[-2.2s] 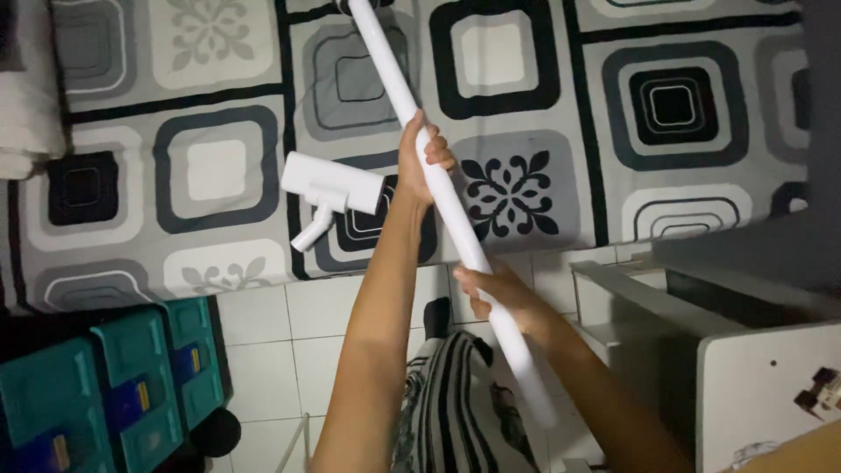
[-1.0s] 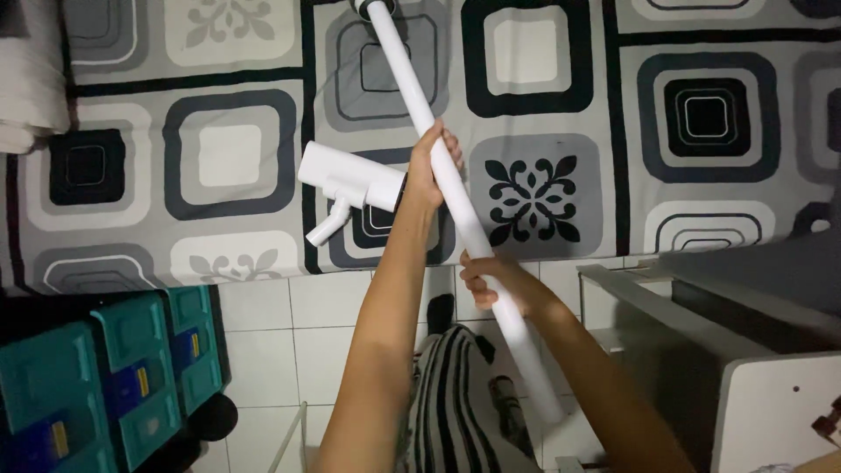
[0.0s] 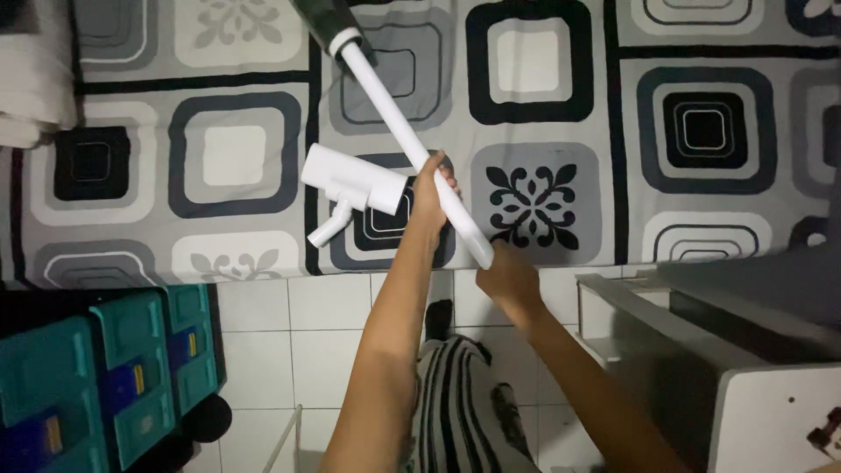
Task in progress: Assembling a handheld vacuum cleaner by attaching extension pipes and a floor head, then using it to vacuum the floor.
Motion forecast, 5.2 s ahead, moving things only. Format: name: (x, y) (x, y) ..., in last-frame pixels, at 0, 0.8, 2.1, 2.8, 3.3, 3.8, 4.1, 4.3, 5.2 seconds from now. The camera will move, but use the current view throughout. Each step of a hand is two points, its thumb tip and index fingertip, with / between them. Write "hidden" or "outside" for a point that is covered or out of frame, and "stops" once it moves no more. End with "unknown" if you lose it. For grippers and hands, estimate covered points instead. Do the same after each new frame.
white handheld vacuum with extension pipe: (407, 138) (399, 135) (424, 75) (432, 117) stops
white vacuum floor head: (352, 181) (352, 181) (390, 132) (545, 229) (577, 254) (556, 326) (559, 307) (550, 324) (578, 323)
left hand: (441, 152)/(438, 170) (442, 165)/(428, 175) (379, 190)/(378, 196) (483, 293)/(475, 270) (482, 260)/(469, 218) (531, 212)/(541, 211) (526, 245)/(517, 234) (529, 265)/(523, 253) (572, 238)/(554, 246)
right hand: (479, 273)/(483, 259) (462, 279)/(470, 284) (484, 197)/(504, 161) (560, 200)/(540, 196) (592, 235)/(577, 218) (564, 339)/(562, 318) (557, 346)/(544, 320) (549, 313)/(559, 267) (528, 324)/(547, 285)

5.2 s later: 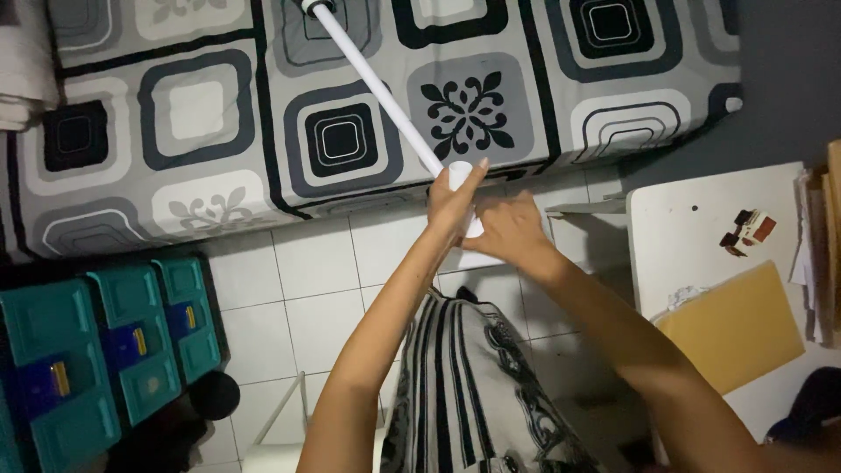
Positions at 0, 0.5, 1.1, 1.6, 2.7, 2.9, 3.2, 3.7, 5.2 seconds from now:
white handheld vacuum with extension pipe: (371, 79) (371, 79) (371, 79) (380, 61) (396, 44) (395, 45) (392, 48) (387, 42) outside
white vacuum floor head: (494, 239) (469, 260) (508, 220) (524, 255) (557, 251) (552, 253) (548, 252) (538, 257) (462, 242)
left hand: (488, 165)/(478, 179) (493, 171)/(484, 185) (477, 143)/(491, 164) (469, 178)/(471, 185) (499, 153)/(501, 163) (494, 150)/(495, 163) (478, 141)/(477, 153) (473, 139)/(469, 151) (417, 125)/(409, 139)
right hand: (453, 246)/(475, 217) (448, 263)/(465, 237) (480, 210)/(483, 189) (518, 223)/(518, 221) (515, 205)/(524, 194) (512, 205)/(526, 188) (509, 219)/(522, 193) (511, 224)/(516, 214) (417, 209)/(424, 213)

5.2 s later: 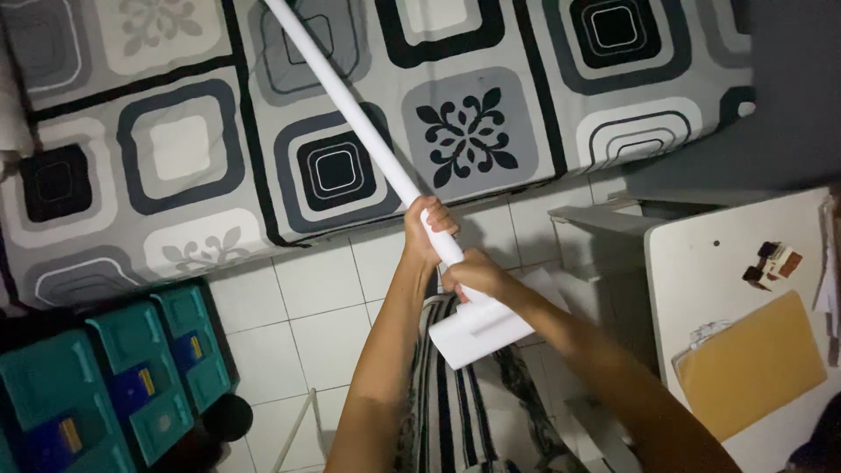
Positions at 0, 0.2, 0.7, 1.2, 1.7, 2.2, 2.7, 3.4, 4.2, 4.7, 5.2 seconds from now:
white handheld vacuum with extension pipe: (334, 85) (331, 81) (312, 64) (306, 61) (315, 72) (310, 66) (314, 70) (303, 62) (280, 52) (275, 58) (260, 157)
white vacuum floor head: (497, 319) (499, 310) (503, 299) (486, 293) (490, 303) (459, 329) (453, 326) (454, 334) (486, 334) (534, 318) (704, 137)
left hand: (432, 198)/(425, 213) (435, 194)/(428, 208) (431, 187)/(427, 198) (384, 133)/(388, 140) (397, 152)/(391, 165) (390, 155)/(385, 165) (384, 135)/(380, 150) (374, 134)/(367, 151) (375, 147)/(390, 149) (320, 88)/(337, 97) (262, 139)/(279, 133)
right hand: (444, 288)/(452, 290) (448, 273)/(456, 280) (451, 259)/(458, 265) (430, 256)/(441, 261) (439, 264)/(448, 262) (424, 277)/(429, 266) (413, 255)/(418, 253) (419, 259)/(422, 250) (383, 203)/(395, 202) (433, 232)/(440, 193) (520, 165)/(510, 140)

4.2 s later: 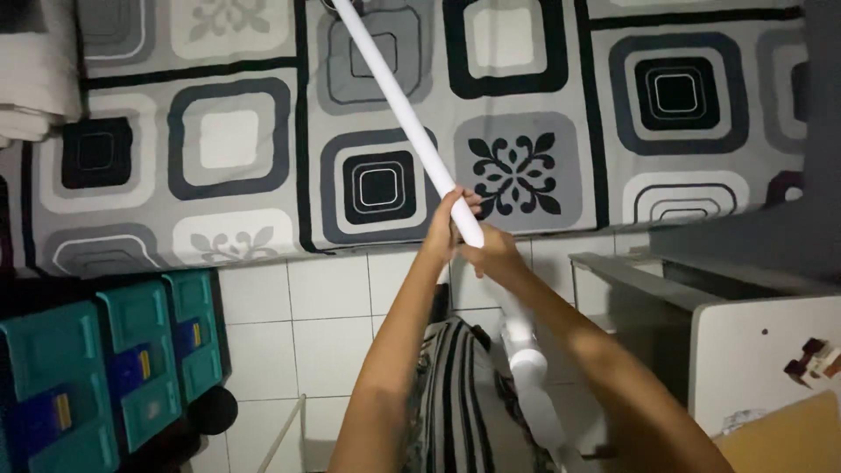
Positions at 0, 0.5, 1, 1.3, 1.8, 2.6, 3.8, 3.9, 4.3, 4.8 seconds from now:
white handheld vacuum with extension pipe: (392, 92) (387, 97) (350, 180) (315, 201) (300, 198) (377, 183) (311, 123) (323, 105) (402, 65) (619, 147)
white vacuum floor head: (532, 388) (583, 383) (785, 257) (692, 180) (735, 81) hidden outside outside outside outside
left hand: (455, 189)/(467, 193) (416, 128)/(425, 135) (349, 161)/(363, 156) (349, 190)/(344, 184) (347, 229)/(345, 211) (388, 218)/(385, 220) (353, 111)/(357, 114) (361, 99)/(364, 100) (440, 61)/(438, 58) (635, 156)/(628, 142)
right hand: (456, 244)/(463, 244) (501, 282)/(512, 246) (598, 240)/(592, 215) (540, 206)/(546, 182) (402, 176)/(405, 169) (446, 137)/(454, 78) (495, 317)/(505, 274) (511, 297)/(532, 281) (621, 328)/(599, 305) (686, 444)/(662, 403)

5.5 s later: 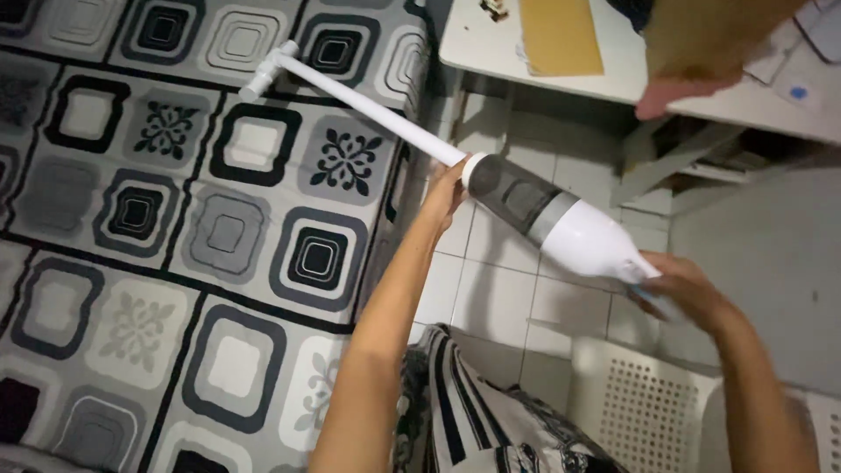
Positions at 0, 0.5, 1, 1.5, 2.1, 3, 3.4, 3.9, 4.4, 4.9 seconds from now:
white handheld vacuum with extension pipe: (440, 150) (582, 185) (635, 247) (626, 227) (591, 216) (586, 209) (587, 213) (589, 210) (584, 216) (577, 224)
white vacuum floor head: (268, 71) (365, 121) (491, 175) (595, 142) (580, 126) (581, 122) (582, 125) (577, 126) (572, 127) (562, 133)
left hand: (466, 159)/(466, 155) (600, 193)/(605, 193) (661, 242)/(662, 247) (639, 264)/(615, 255) (585, 263)/(567, 265) (594, 286)/(562, 265) (587, 286)/(562, 271) (590, 287)/(570, 274) (588, 297)/(568, 276) (583, 305)/(564, 283)

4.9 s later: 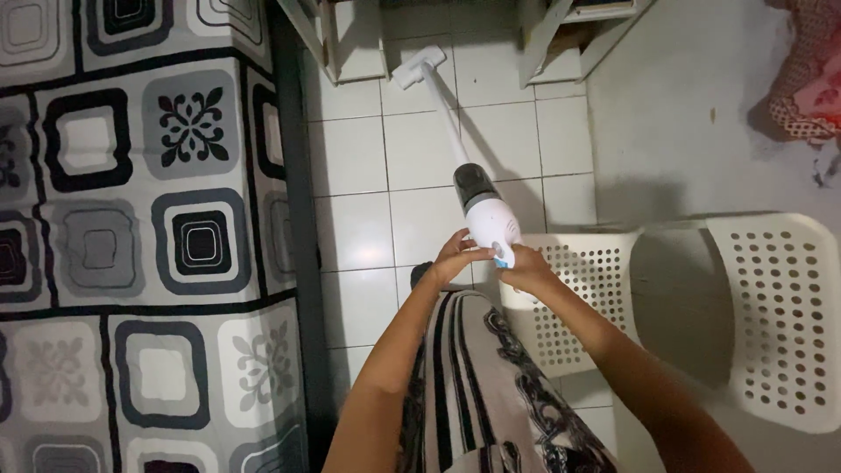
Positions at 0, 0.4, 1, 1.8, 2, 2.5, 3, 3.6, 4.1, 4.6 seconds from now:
white handheld vacuum with extension pipe: (467, 167) (456, 175) (448, 181) (442, 190) (443, 185) (443, 187) (441, 181) (436, 178) (430, 173) (427, 172)
left hand: (492, 253)/(476, 229) (478, 261)/(460, 236) (467, 265)/(450, 240) (461, 274)/(440, 251) (460, 270)/(437, 246) (459, 275)/(433, 246) (452, 267)/(425, 240) (435, 245)/(425, 238) (439, 259)/(424, 233) (434, 264)/(418, 237)
right hand: (499, 272)/(503, 265) (492, 285)/(494, 271) (478, 292)/(479, 274) (459, 301)/(460, 281) (457, 296)/(459, 275) (456, 299)/(453, 282) (445, 294)/(445, 288) (435, 272)/(449, 265) (442, 257)/(448, 265) (442, 256)/(441, 261)

